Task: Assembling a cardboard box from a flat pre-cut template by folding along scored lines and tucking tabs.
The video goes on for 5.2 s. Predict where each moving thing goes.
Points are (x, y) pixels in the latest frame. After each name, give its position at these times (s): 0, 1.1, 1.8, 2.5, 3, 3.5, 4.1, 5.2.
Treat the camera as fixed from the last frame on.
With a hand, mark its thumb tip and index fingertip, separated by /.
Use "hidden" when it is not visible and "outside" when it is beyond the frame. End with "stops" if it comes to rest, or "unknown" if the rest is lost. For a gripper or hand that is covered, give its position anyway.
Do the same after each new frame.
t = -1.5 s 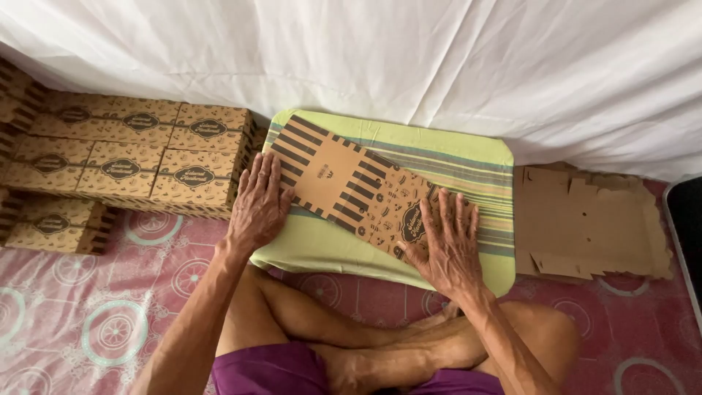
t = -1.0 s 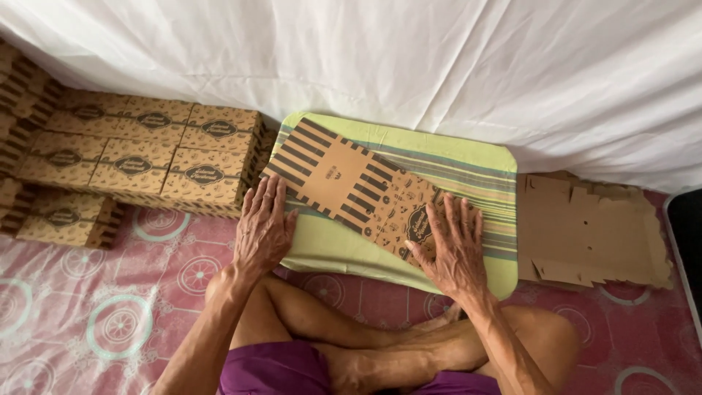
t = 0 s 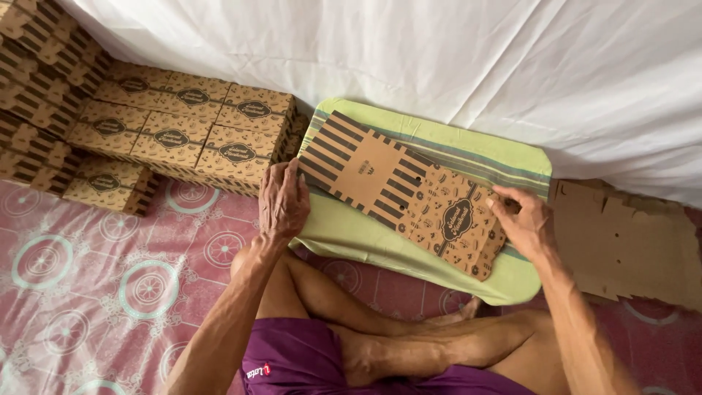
printed brown cardboard box template: (401, 195) (416, 197) (411, 200) (411, 199) (413, 201) (411, 199) stops
left hand: (302, 176)/(299, 160) (320, 199)/(307, 179) (420, 203)/(419, 174) (357, 177)/(352, 147) (356, 177)/(352, 147) (357, 176)/(352, 149) (359, 177)/(352, 148) (315, 161)/(309, 128)
right hand: (487, 205)/(491, 189) (482, 180)/(481, 167) (427, 198)/(427, 170) (433, 201)/(444, 170) (388, 194)/(404, 163) (373, 234)/(396, 203) (380, 185)/(407, 155) (327, 216)/(351, 169)

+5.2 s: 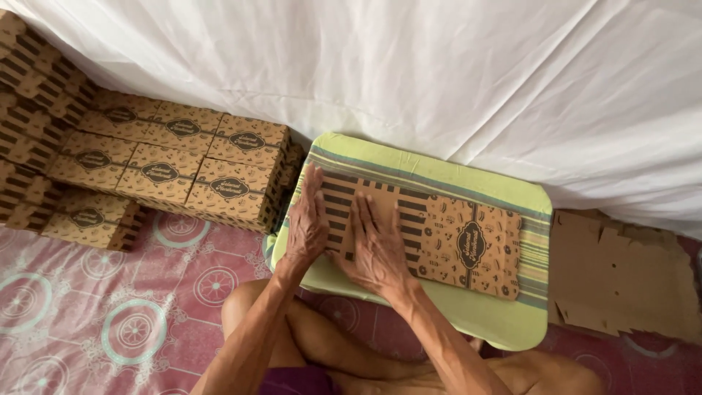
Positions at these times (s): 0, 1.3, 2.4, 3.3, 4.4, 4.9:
left hand: (317, 196)/(311, 163) (324, 195)/(308, 162) (317, 196)/(303, 161) (316, 191)/(307, 159) (328, 198)/(317, 166) (333, 201)/(322, 171)
right hand: (329, 252)/(353, 202) (369, 254)/(399, 210) (327, 243)/(326, 206) (352, 254)/(352, 222) (407, 267)/(403, 234) (479, 293)/(483, 259)

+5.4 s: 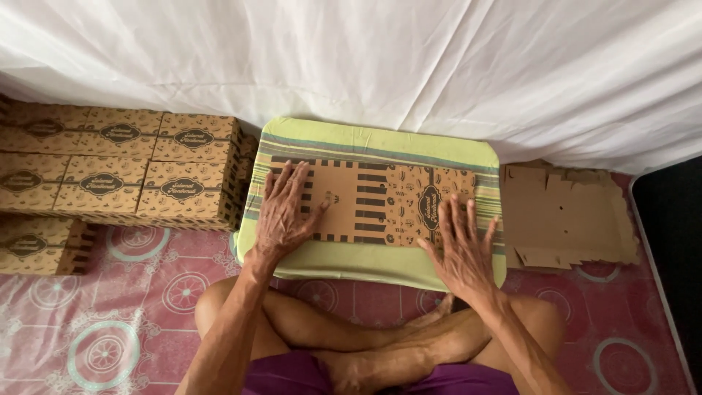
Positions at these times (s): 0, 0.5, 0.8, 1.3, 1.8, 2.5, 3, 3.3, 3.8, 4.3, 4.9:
left hand: (331, 205)/(309, 165) (333, 195)/(319, 163) (378, 193)/(367, 160) (389, 208)/(369, 174) (394, 260)/(367, 215) (381, 194)/(367, 159) stops
right hand: (425, 240)/(442, 203) (392, 197)/(402, 161) (400, 192)/(399, 162) (404, 187)/(399, 160) (399, 191)/(394, 164) (405, 228)/(398, 200) (408, 266)/(402, 233) (406, 242)/(399, 216) (401, 207)/(399, 187) (401, 187)/(400, 165) (408, 221)/(406, 194)

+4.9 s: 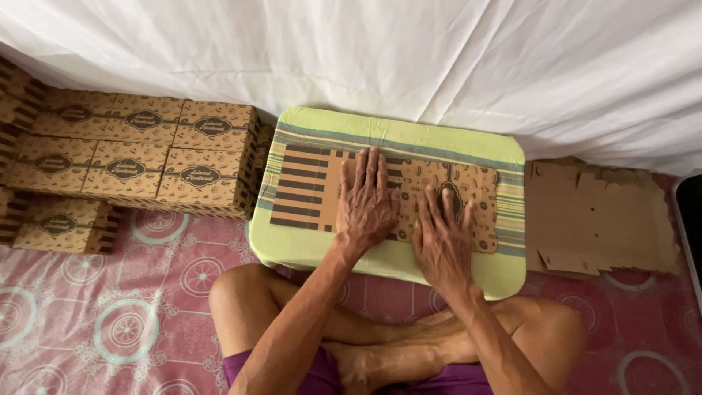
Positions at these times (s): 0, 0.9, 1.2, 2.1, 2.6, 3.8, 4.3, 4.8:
printed brown cardboard box template: (386, 197) (384, 196) (388, 198) (385, 206) (390, 215) (396, 174) (392, 197) (393, 197)
left hand: (395, 192)/(381, 158) (385, 199)/(379, 166) (325, 180)/(313, 147) (317, 192)/(314, 137) (309, 179)/(302, 148) (280, 190)/(281, 194) (283, 237)/(272, 216) (288, 176)/(284, 150)
right hand: (420, 222)/(420, 193) (421, 191)/(434, 154) (445, 188)/(460, 158) (450, 198)/(461, 172) (475, 196)/(477, 191) (485, 213)/(488, 212) (450, 248)/(452, 217) (458, 244)/(460, 236)

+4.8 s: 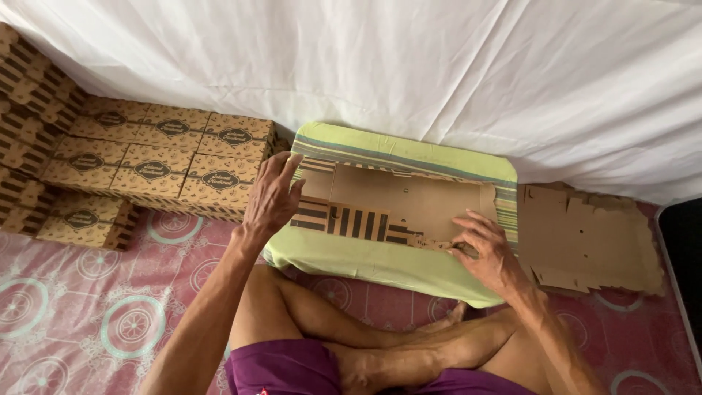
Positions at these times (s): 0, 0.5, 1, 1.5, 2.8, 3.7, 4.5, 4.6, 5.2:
left hand: (301, 179)/(301, 156) (311, 189)/(314, 187) (328, 209)/(327, 188) (334, 210)/(336, 193) (352, 223)/(350, 177) (330, 177)/(320, 143) (327, 188)/(325, 187) (321, 201)/(315, 199) (333, 229)/(324, 227)
right hand: (452, 251)/(454, 243) (466, 244)/(468, 242) (479, 238)/(479, 237) (474, 241)/(479, 240) (408, 232)/(397, 181) (497, 217)/(507, 213) (504, 204)/(510, 201) (497, 192)/(501, 191) (428, 97)/(434, 93)

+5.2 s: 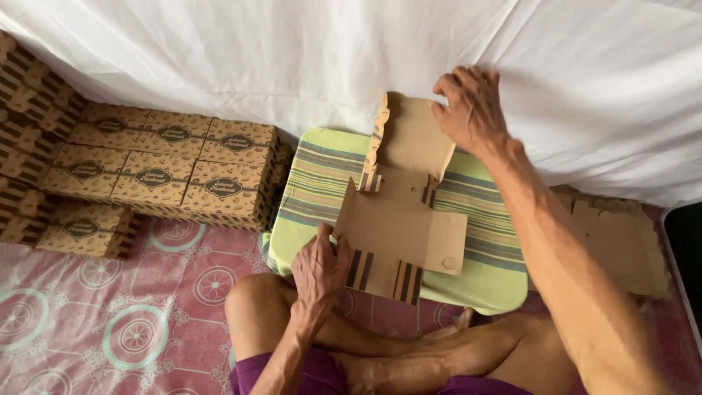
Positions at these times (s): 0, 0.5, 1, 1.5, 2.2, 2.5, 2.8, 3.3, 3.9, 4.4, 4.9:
printed brown cardboard box template: (397, 200) (399, 185) (399, 187) (402, 188) (403, 196) stops
left hand: (339, 238)/(330, 237) (352, 282)/(329, 245) (345, 264)/(327, 230) (356, 222)/(337, 233) (397, 254)/(389, 280) (394, 243)/(385, 272) (384, 233)/(379, 257) (377, 273)/(364, 263) (387, 269)/(369, 262) (387, 268)/(374, 263) (390, 268)/(377, 263)
right hand: (435, 101)/(441, 96) (421, 299)/(458, 267) (412, 290)/(452, 258) (418, 258)/(454, 231) (454, 233)/(463, 218) (393, 284)/(397, 266) (396, 272)/(397, 268) (396, 264)/(398, 252) (397, 262)/(402, 247) stops

